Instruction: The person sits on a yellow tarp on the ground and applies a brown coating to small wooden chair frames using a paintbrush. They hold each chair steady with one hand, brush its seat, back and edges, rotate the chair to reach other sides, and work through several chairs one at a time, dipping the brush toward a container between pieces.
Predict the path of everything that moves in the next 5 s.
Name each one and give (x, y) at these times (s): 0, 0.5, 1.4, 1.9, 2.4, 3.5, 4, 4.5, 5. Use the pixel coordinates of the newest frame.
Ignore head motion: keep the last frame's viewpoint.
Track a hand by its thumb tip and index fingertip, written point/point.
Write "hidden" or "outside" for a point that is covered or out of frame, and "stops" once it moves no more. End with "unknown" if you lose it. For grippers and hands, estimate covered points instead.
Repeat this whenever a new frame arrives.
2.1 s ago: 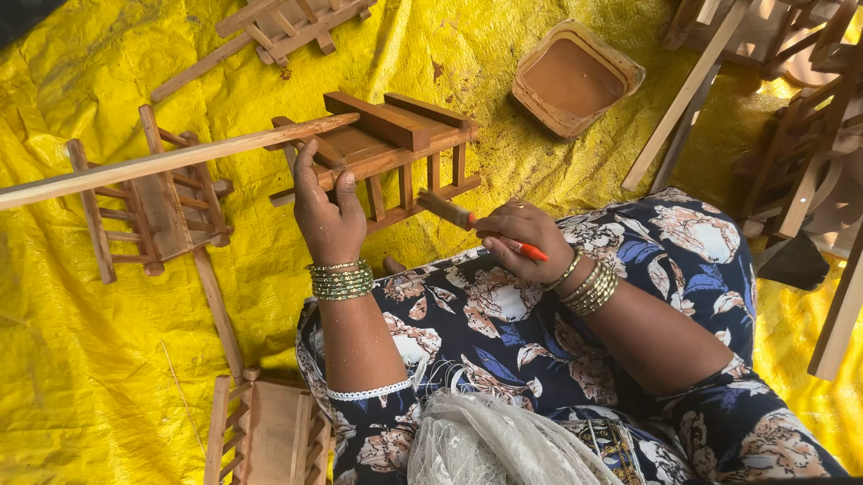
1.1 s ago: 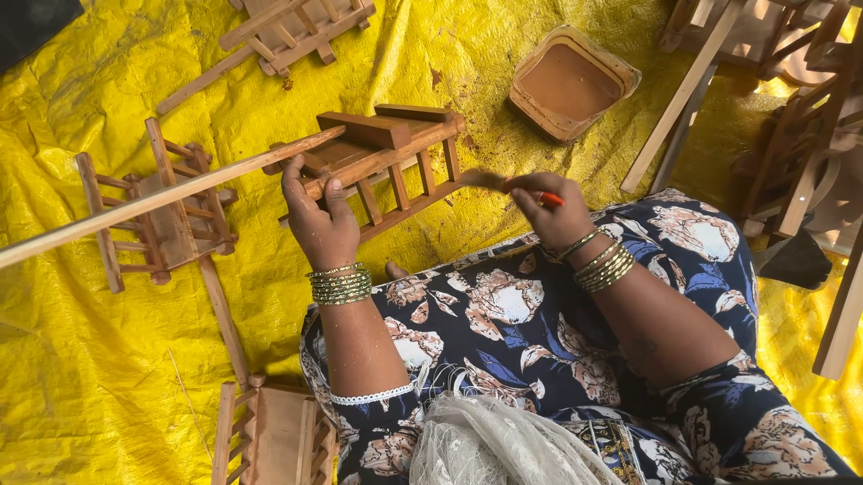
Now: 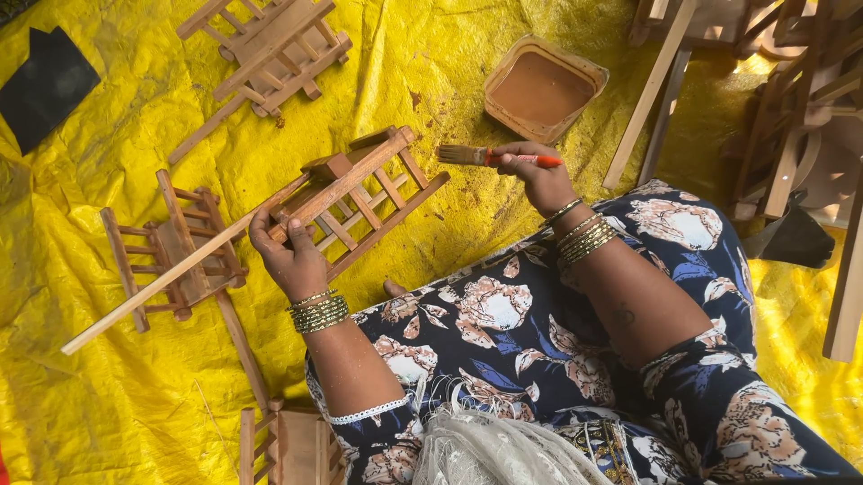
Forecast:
small wooden chair frame with long handle: (351, 195) (338, 187) (366, 163) (368, 164) (367, 165) (374, 155) (369, 154) (369, 155) (360, 159)
orange-handled paintbrush: (498, 158) (489, 162) (464, 200) (474, 197) (472, 233) (475, 260) (476, 260) (466, 263) (476, 267)
left hand: (294, 221)/(267, 209) (331, 222)/(264, 205) (376, 203)/(310, 172) (389, 206)/(315, 170) (395, 203)/(320, 168) (413, 181)/(338, 152) (406, 176)/(329, 155) (409, 179)/(332, 158) (404, 178)/(315, 162)
right hand: (504, 159)/(495, 154) (499, 160)/(490, 155) (478, 200)/(465, 197) (477, 208)/(470, 203) (487, 229)/(476, 230) (486, 282)/(470, 265) (479, 282)/(465, 264) (470, 286)/(455, 267) (480, 289)/(465, 271)

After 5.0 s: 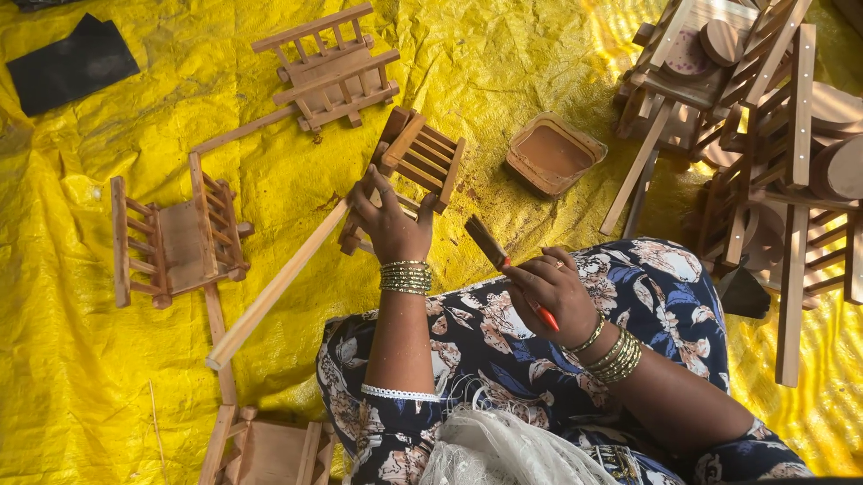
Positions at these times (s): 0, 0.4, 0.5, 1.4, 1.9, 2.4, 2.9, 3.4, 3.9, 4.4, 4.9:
small wooden chair frame with long handle: (407, 170) (413, 169) (413, 168) (382, 187) (385, 174) (386, 135) (401, 112) (386, 192) (373, 219) (372, 230) (397, 223)
orange-handled paintbrush: (510, 267) (502, 257) (508, 260) (497, 194) (552, 143) (540, 155) (555, 154) (556, 159) (564, 156) (572, 148) (571, 161)
left hand: (439, 195)/(370, 164) (435, 204)/(380, 164) (435, 205)/(379, 167) (364, 228)/(331, 182) (373, 201)/(340, 144) (264, 19)/(248, 3) (152, 41)/(195, 42) (123, 190)/(176, 176) (177, 281)/(201, 253) (205, 320)/(240, 294) (220, 302)/(244, 267)
right hand: (508, 290)/(501, 267) (500, 280)/(494, 259) (506, 283)/(501, 262) (491, 196)/(485, 189) (562, 145)/(552, 139) (548, 150)/(539, 148) (554, 149)/(552, 151) (556, 153)/(554, 156) (573, 138)/(564, 148) (577, 139)/(582, 141) (574, 148)/(580, 149)

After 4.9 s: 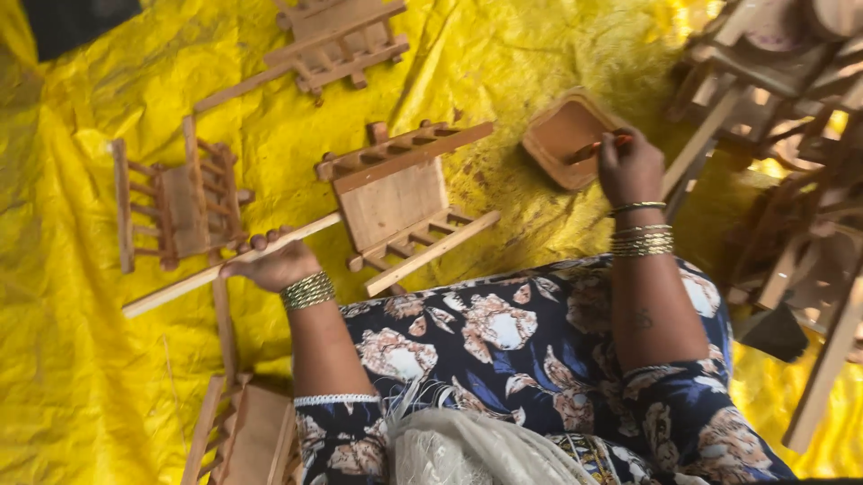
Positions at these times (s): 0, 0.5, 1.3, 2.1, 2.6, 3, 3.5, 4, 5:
orange-handled paintbrush: (601, 147) (604, 150) (619, 157) (549, 163) (462, 183) (473, 183) (458, 177) (415, 186) (485, 177)
left hand: (214, 278)/(236, 245) (222, 271)/(251, 241) (225, 266)/(255, 239) (236, 259)/(273, 231) (243, 259)/(279, 231) stops
right hand: (606, 133)/(615, 133) (607, 144)/(612, 144) (632, 142)/(638, 142) (594, 167)/(586, 162) (499, 184)/(486, 176) (482, 197)/(481, 189) (480, 181)/(472, 173) (448, 202)/(440, 192) (499, 184)/(496, 176)

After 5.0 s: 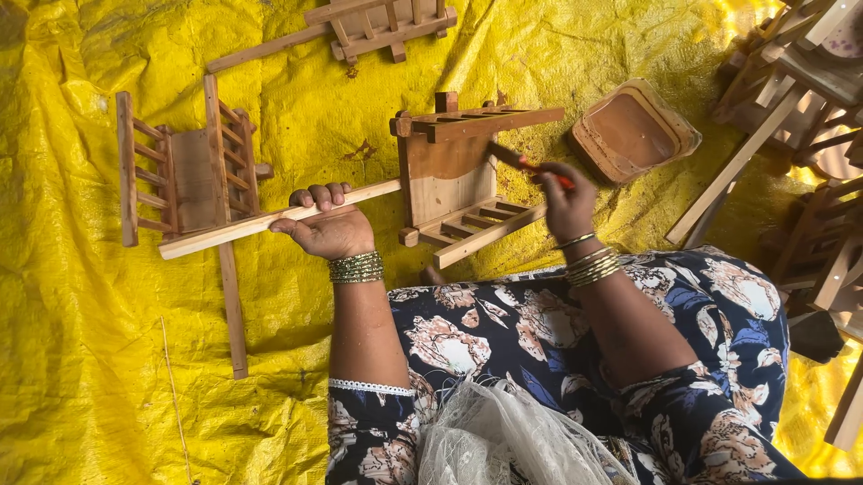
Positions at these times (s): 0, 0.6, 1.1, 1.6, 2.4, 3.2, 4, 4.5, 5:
small wooden chair frame with long handle: (452, 175) (453, 176) (454, 177) (452, 176) (454, 182) (473, 202) (463, 186) (454, 180) (452, 178)
orange-handled paintbrush: (529, 166) (541, 169) (520, 175) (476, 183) (522, 177) (516, 220) (521, 198) (466, 216) (481, 213)
right hand: (544, 173)/(539, 166) (557, 174)/(552, 167) (550, 176)/(538, 170) (508, 194)/(497, 186) (536, 203)/(531, 187) (513, 223)/(502, 218) (537, 197)/(530, 192) (500, 223)/(487, 216) (503, 223)/(497, 214)

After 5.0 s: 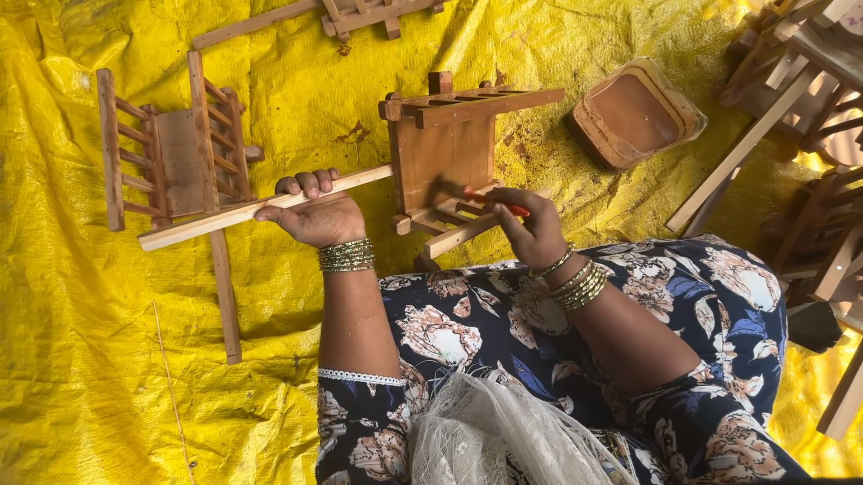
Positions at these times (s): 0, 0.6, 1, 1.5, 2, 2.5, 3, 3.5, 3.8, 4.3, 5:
small wooden chair frame with long handle: (448, 162) (446, 161) (447, 162) (447, 161) (446, 161) (445, 161) (450, 163) (453, 162) (450, 162) (461, 167) (466, 180)
orange-handled paintbrush: (477, 198) (488, 190) (526, 157) (446, 172) (465, 173) (442, 205) (447, 201) (445, 184) (508, 162) (513, 201) (479, 227)
right hand: (500, 209)/(493, 199) (509, 200)/(501, 193) (547, 164)/(541, 155) (474, 210)/(465, 182) (495, 209)/(487, 187) (472, 242)/(462, 220) (479, 239)/(470, 215) (470, 231)/(464, 203) (512, 192)/(510, 166) (518, 207)/(506, 198) (500, 242)/(488, 230)

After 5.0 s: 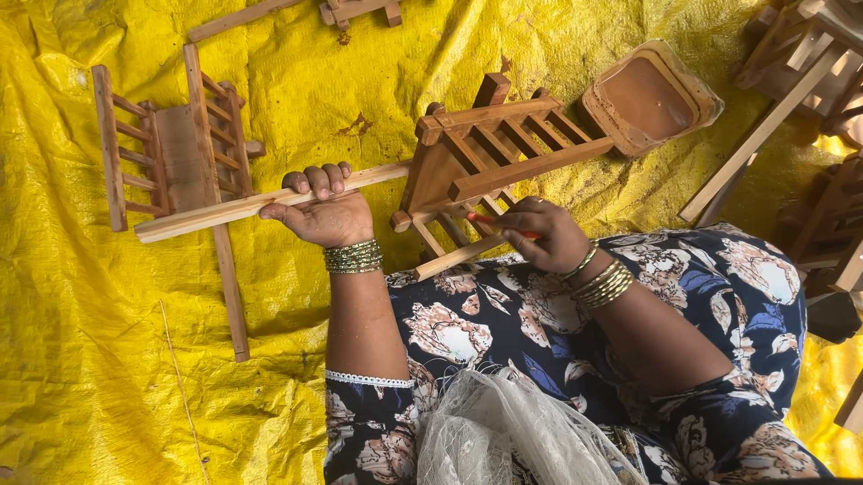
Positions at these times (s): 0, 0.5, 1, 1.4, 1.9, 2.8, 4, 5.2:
small wooden chair frame with long handle: (472, 172) (474, 168) (472, 166) (470, 166) (471, 166) (468, 166) (465, 157) (466, 150)
orange-handled paintbrush: (485, 221) (484, 224) (496, 215) (526, 201) (467, 226) (533, 188) (461, 220) (477, 175)
left hand: (257, 221)/(307, 191) (256, 222)/(306, 192) (257, 221)/(306, 191) (255, 221)/(303, 192) (256, 219)/(303, 191) (257, 222)/(304, 191) (267, 215)/(312, 183) (328, 206)/(360, 171)
right hand: (508, 235)/(495, 223) (510, 243)/(495, 227) (514, 237)/(503, 218) (539, 214)/(530, 200) (502, 238)/(485, 227) (553, 193)/(547, 186) (493, 252)/(480, 234) (493, 205)/(491, 197)

